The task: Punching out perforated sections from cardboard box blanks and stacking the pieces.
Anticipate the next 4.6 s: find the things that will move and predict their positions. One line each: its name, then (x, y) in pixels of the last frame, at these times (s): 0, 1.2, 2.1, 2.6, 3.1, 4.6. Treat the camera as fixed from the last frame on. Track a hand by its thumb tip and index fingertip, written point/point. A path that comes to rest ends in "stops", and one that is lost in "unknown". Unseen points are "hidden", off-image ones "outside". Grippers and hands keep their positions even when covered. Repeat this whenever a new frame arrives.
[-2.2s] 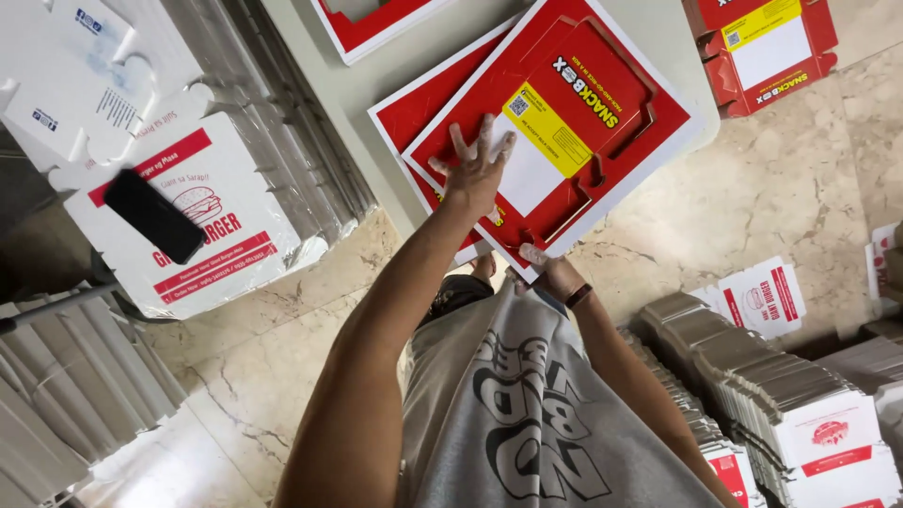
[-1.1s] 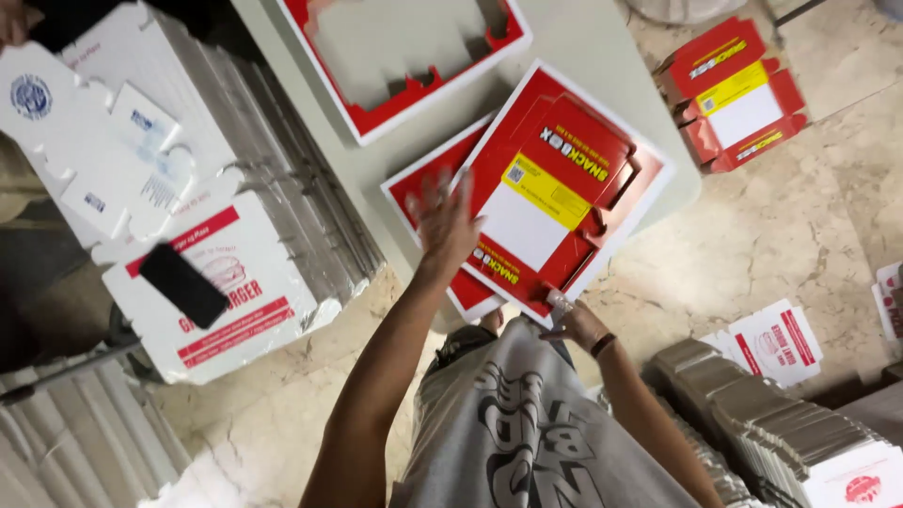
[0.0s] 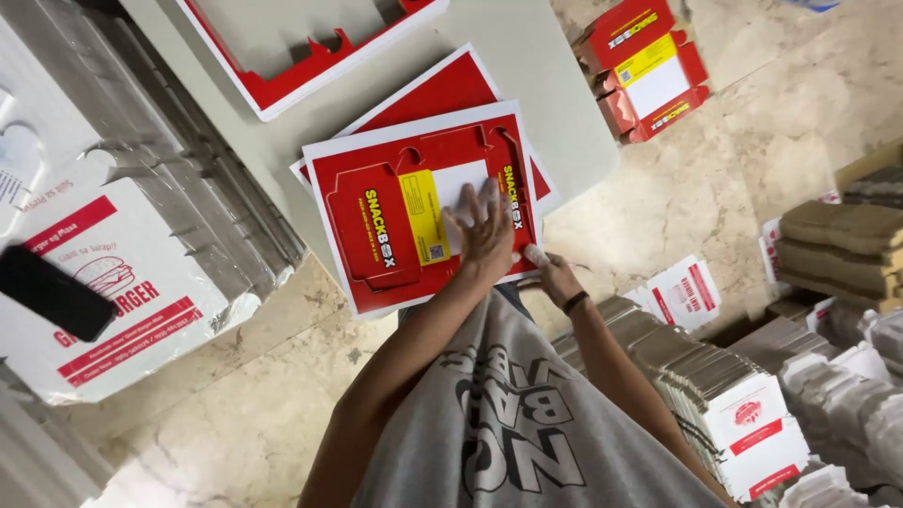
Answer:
red Snackbox die-cut box blanks: (426, 214) (452, 200) (448, 201) (445, 194) (449, 195) (449, 202)
red and white cardboard border frames: (423, 209) (459, 188) (447, 186) (450, 185) (454, 186) (456, 195)
left hand: (507, 251)/(506, 199) (522, 226)/(518, 161) (531, 227)/(545, 195) (488, 239)/(495, 188) (479, 248)/(489, 188) (478, 244)/(469, 179)
right hand: (529, 244)/(522, 253) (550, 209)/(553, 236) (547, 230)/(562, 256) (573, 217)/(556, 236) (489, 245)/(502, 282) (504, 248)/(500, 273)

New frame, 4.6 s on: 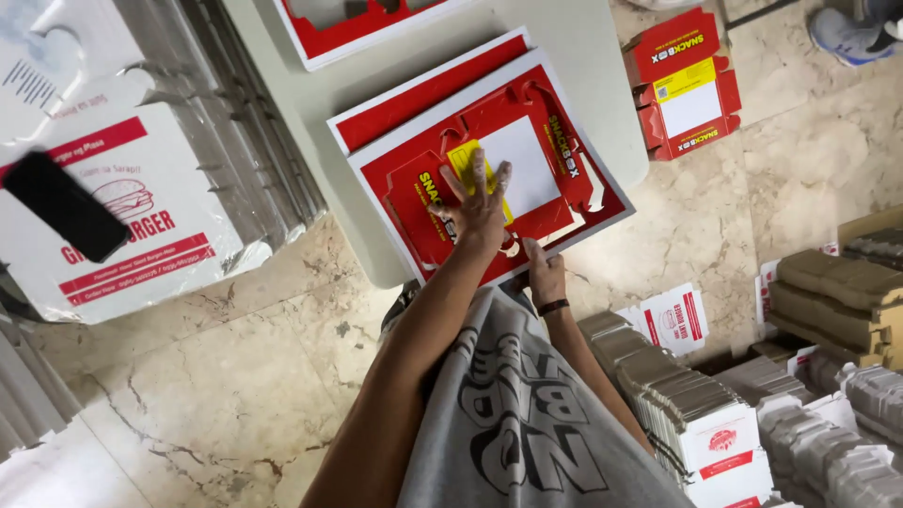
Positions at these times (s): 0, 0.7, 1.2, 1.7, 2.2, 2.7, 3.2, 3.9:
red and white cardboard border frames: (491, 172) (486, 178) (499, 152) (495, 154) (482, 168) outside outside outside
left hand: (502, 226)/(505, 159) (395, 169)/(387, 119) unknown
right hand: (527, 234)/(517, 259) (589, 188)/(586, 186) (585, 184)/(580, 183) (564, 197)/(578, 178) (592, 181)/(597, 160) outside outside outside

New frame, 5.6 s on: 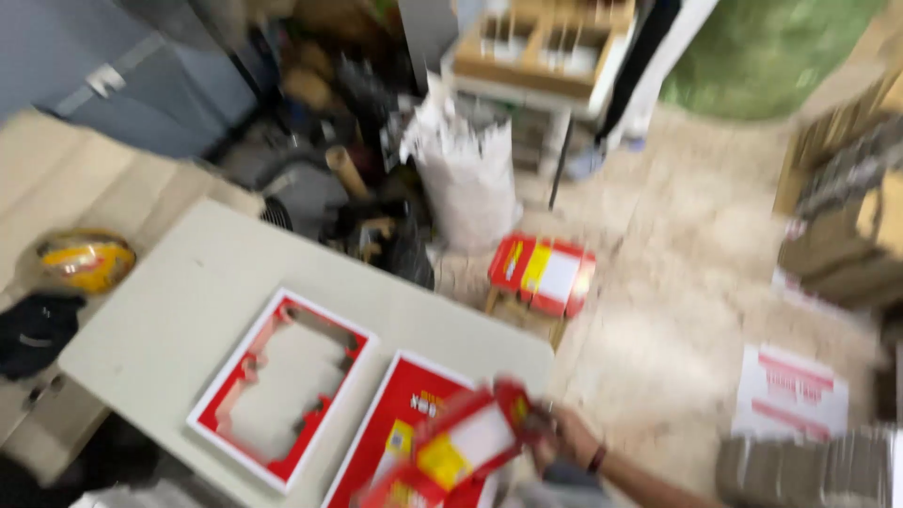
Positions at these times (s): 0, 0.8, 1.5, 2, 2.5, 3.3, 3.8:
red Snackbox die-cut box blanks: (449, 454) (551, 271) (544, 273) stops
red perforated Snackbox sheets: (409, 430) (409, 430) (409, 430) (409, 430) (409, 430) (413, 466) (411, 468)
left hand: (385, 483)/(363, 466) (510, 249)/(503, 241) (499, 284)/(489, 264) (496, 281)/(479, 262) (474, 391)/(463, 378) outside outside
right hand: (529, 419)/(520, 414) (596, 293)/(598, 294) (577, 286)/(592, 287) (609, 307)/(618, 311) (570, 358)/(564, 362) (503, 411)/(510, 402) (493, 414)/(505, 400)

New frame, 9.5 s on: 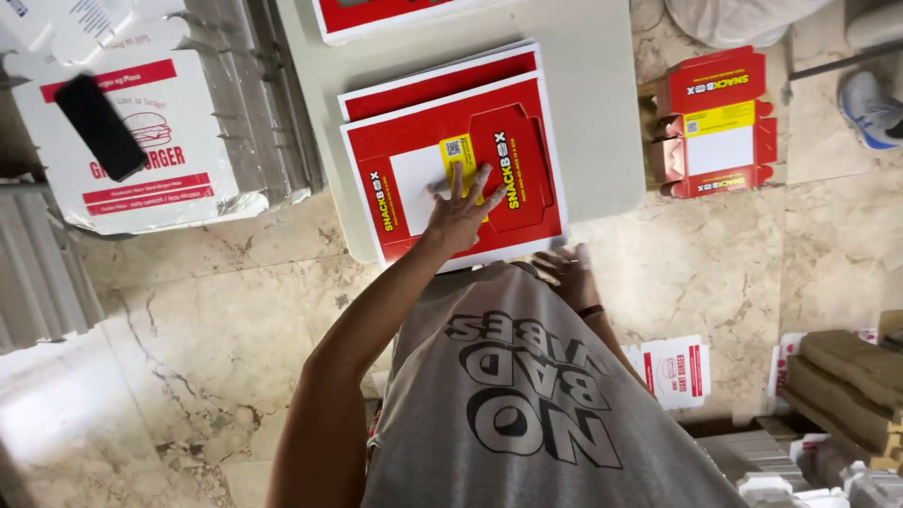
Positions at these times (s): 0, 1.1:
right hand: (590, 248)/(569, 248) (499, 239)/(493, 257)

